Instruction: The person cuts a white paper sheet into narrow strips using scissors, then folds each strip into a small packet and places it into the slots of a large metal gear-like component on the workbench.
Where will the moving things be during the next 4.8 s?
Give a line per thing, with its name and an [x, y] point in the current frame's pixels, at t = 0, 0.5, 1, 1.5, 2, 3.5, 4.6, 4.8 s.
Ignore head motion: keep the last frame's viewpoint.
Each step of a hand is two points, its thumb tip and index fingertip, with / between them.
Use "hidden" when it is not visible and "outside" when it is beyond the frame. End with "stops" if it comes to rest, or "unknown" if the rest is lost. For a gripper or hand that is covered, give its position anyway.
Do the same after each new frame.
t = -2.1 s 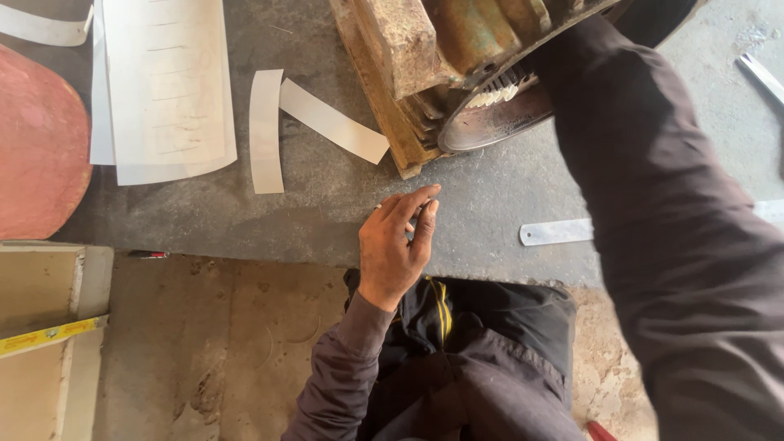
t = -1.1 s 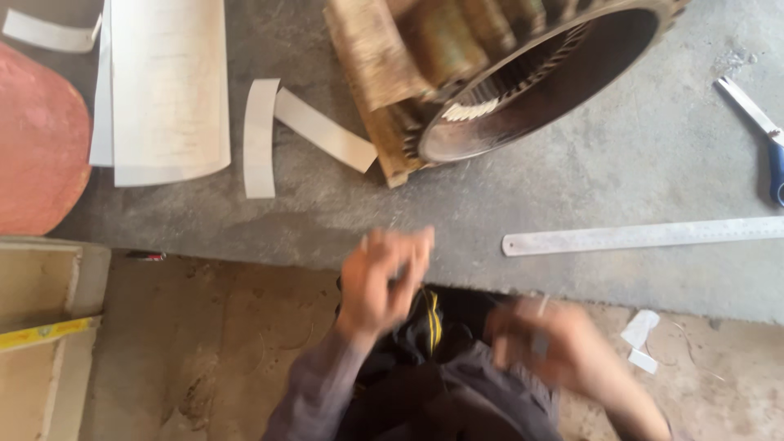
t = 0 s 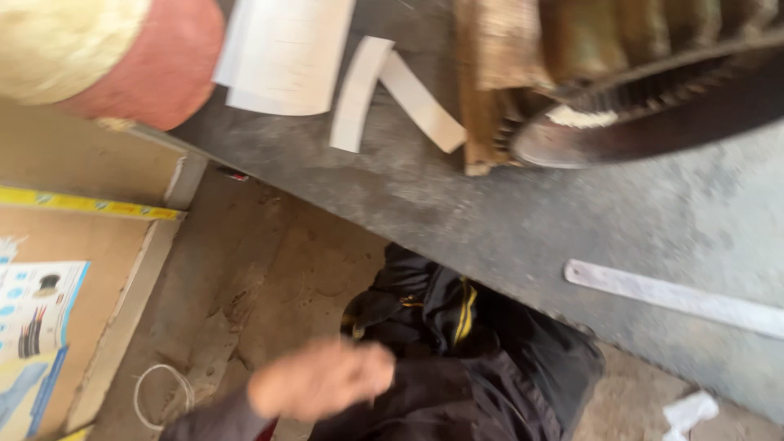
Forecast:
white paper strip: [356, 93] [366, 80] [452, 225] [515, 321] [539, 333] [529, 335] [529, 320] [604, 300]
left hand: [377, 368]/[379, 367] [390, 93]/[357, 82] [442, 235]/[440, 224] [511, 342]/[512, 304] [516, 328]/[520, 279] [535, 310]/[533, 294] [498, 288]/[502, 285] [498, 317]/[503, 275]
right hand: [572, 400]/[583, 397] [597, 384]/[604, 372] [570, 351]/[578, 316] [553, 300]/[557, 280] [532, 314]/[538, 297] [555, 313]/[565, 304] [561, 351]/[556, 349] [658, 347]/[671, 322]

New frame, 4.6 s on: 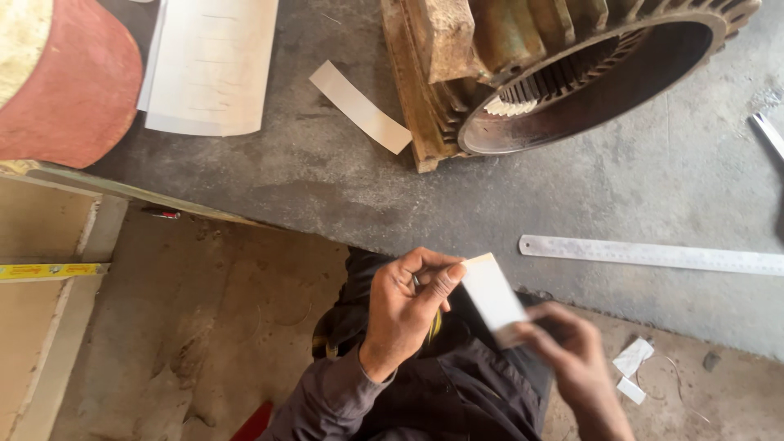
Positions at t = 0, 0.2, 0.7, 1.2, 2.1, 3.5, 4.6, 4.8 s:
white paper strip: [494, 298] [550, 266] [507, 290] [506, 308] [514, 289] [483, 301] [499, 298] [481, 329]
left hand: [462, 273]/[465, 271] [469, 298]/[464, 261] [499, 291]/[502, 268] [501, 290]/[502, 267] [508, 342]/[507, 234] [483, 281]/[506, 242] [499, 292]/[516, 264] [493, 283]/[507, 261]
right hand: [524, 324]/[519, 323] [601, 298]/[606, 275] [527, 274]/[523, 256] [517, 283]/[517, 274] [538, 273]/[537, 267] [496, 293]/[498, 265] [524, 294]/[531, 254] [523, 314]/[517, 233]

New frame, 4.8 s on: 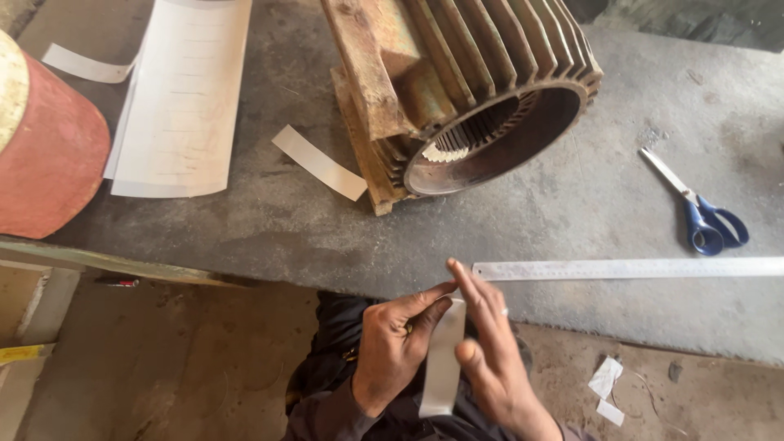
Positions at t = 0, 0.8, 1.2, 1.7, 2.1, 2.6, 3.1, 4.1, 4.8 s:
white paper strip: [443, 355] [449, 331] [447, 322] [450, 330] [448, 329] [446, 322] [450, 325] [445, 328] [443, 335]
left hand: [449, 310]/[459, 289] [444, 308]/[444, 292] [448, 311]/[448, 295] [451, 317]/[451, 294] [447, 317]/[451, 299] [442, 312]/[443, 300] [444, 313]/[447, 298] [437, 320]/[440, 306] [436, 323]/[438, 313]
right hand: [474, 333]/[464, 263] [469, 310]/[468, 300] [466, 312]/[466, 299] [467, 310]/[467, 295] [472, 314]/[471, 303] [462, 317]/[464, 302] [471, 313]/[466, 308] [457, 317]/[455, 316] [454, 324]/[457, 323]

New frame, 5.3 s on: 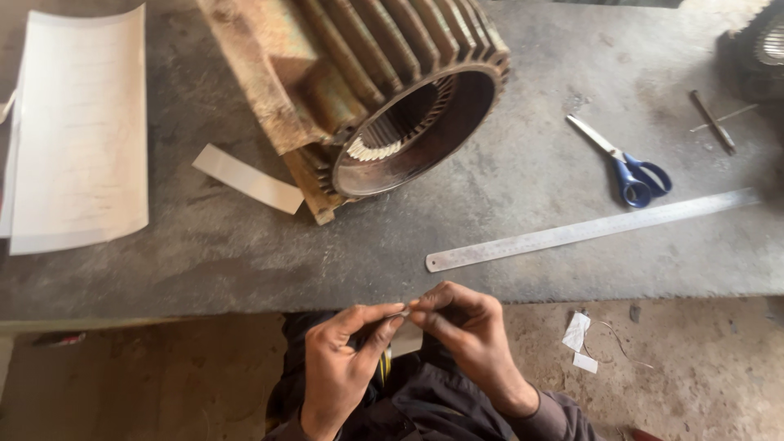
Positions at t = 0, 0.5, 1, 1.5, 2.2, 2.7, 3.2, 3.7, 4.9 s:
white paper strip: [403, 326] [398, 335] [407, 345] [408, 333] [408, 333] [403, 334] [406, 329] stops
right hand: [418, 315]/[417, 312] [414, 323]/[413, 319] [422, 314]/[422, 308] [421, 308]/[427, 313] [424, 310]/[428, 307] [420, 307]/[422, 281] [421, 308]/[423, 303] [418, 307]/[419, 297] [417, 303]/[414, 281]

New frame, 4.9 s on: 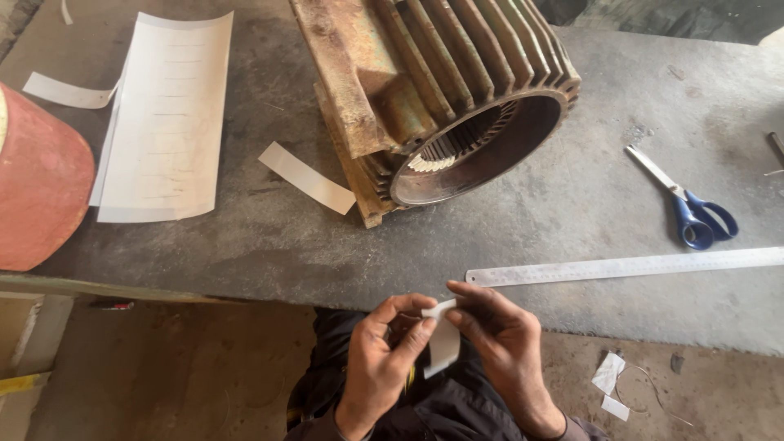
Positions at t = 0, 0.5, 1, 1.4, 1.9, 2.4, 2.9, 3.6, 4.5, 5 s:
left hand: [430, 320]/[434, 308] [424, 325]/[430, 326] [424, 324]/[431, 314] [421, 320]/[425, 304] [428, 322]/[433, 306] [435, 319]/[439, 305] [434, 324]/[432, 307] [436, 325]/[434, 312] stops
right hand: [454, 318]/[454, 295] [451, 317]/[450, 313] [451, 318]/[451, 312] [448, 315]/[448, 316] [449, 319]/[452, 306] [462, 322]/[465, 300] [453, 329]/[452, 308] [453, 326]/[455, 307] stops

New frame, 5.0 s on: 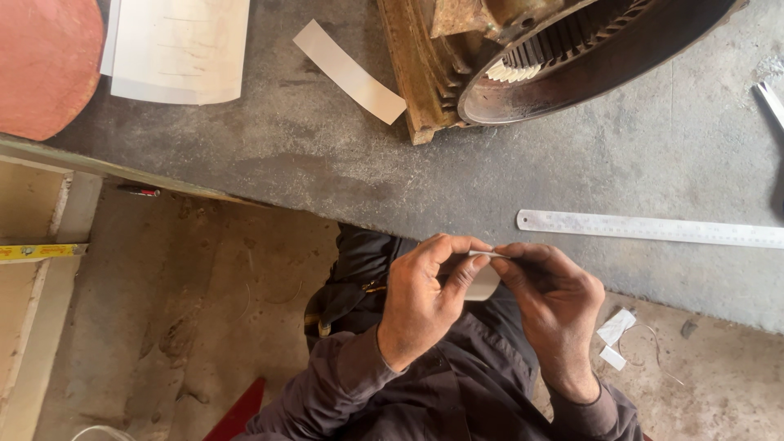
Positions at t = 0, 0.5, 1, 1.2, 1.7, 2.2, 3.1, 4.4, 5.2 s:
left hand: [484, 259]/[483, 251] [482, 255]/[481, 251] [480, 256]/[481, 255] [479, 256]/[479, 252] [475, 263]/[473, 251] [482, 272]/[482, 260] [482, 276]/[478, 259] [476, 265]/[483, 265] [478, 271]/[479, 264]
right hand: [501, 263]/[504, 250] [496, 266]/[498, 249] [496, 261]/[495, 252] [496, 267]/[497, 252] [495, 269]/[495, 255] [498, 265]/[503, 258] [504, 266]/[507, 257] [509, 275]/[503, 269] [508, 281]/[506, 272]

